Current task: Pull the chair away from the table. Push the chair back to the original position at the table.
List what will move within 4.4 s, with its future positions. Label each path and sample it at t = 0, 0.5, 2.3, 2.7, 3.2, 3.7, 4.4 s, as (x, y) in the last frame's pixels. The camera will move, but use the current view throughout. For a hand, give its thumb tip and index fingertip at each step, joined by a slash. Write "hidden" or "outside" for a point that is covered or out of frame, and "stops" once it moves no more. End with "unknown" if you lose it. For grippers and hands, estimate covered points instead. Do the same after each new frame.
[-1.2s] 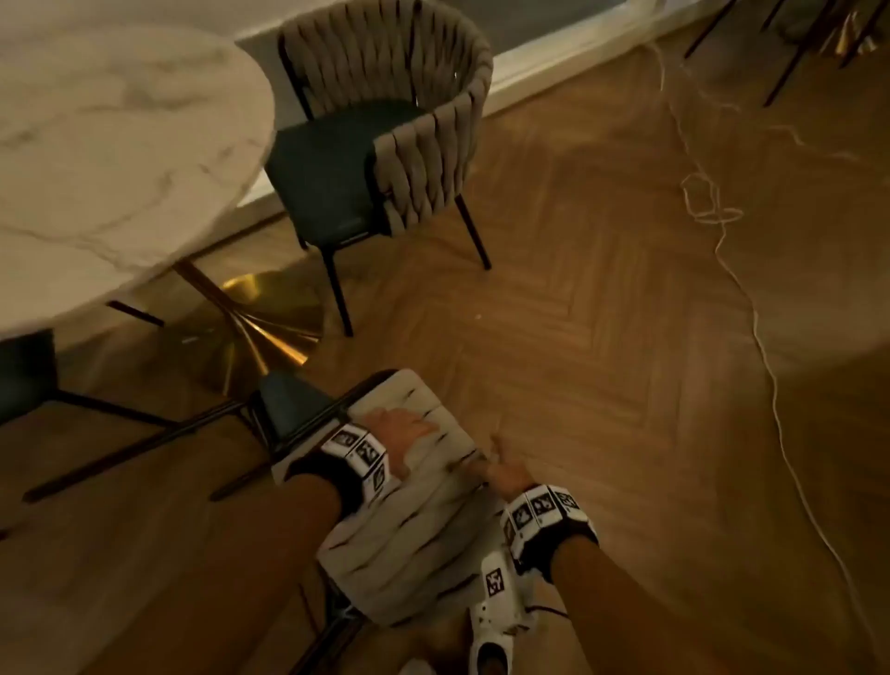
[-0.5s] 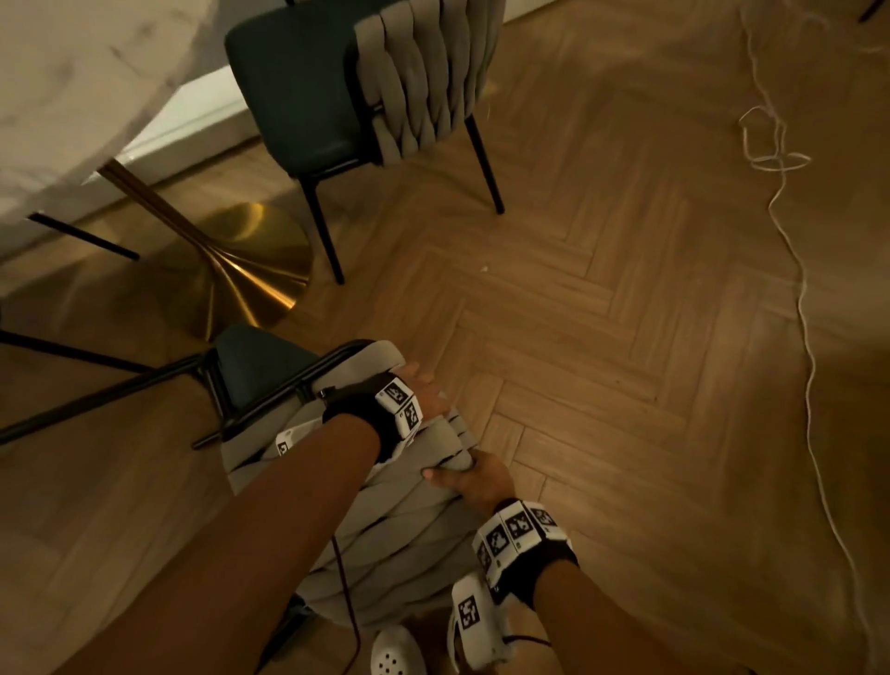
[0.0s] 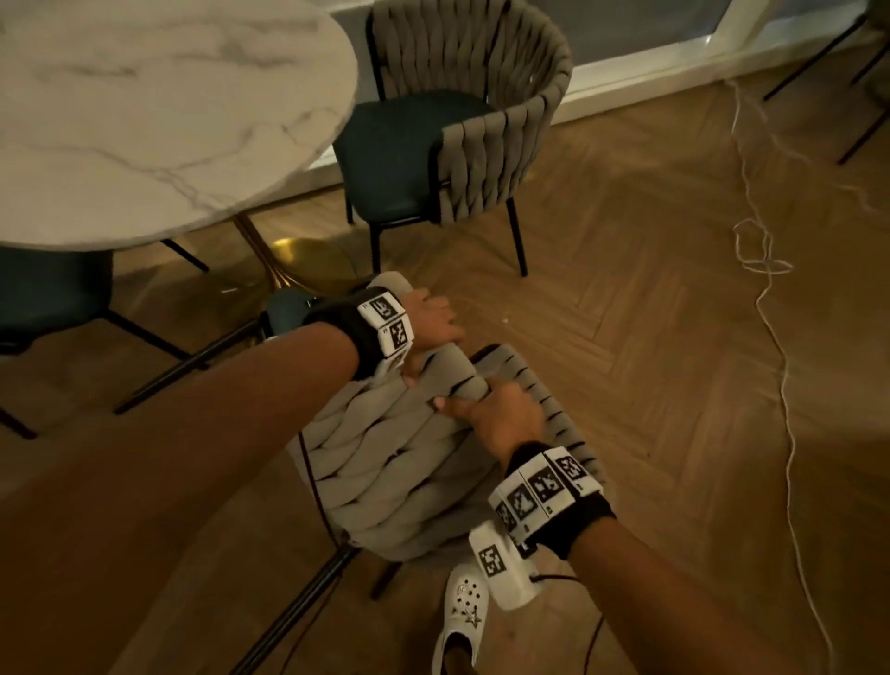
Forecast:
grey woven chair with teal seat: (410, 438) (270, 526) hidden hidden hidden hidden (150, 458)
left hand: (411, 377)/(453, 331) (98, 530)/(153, 467) unknown
right hand: (430, 396)/(463, 402) (106, 605)/(157, 556) unknown

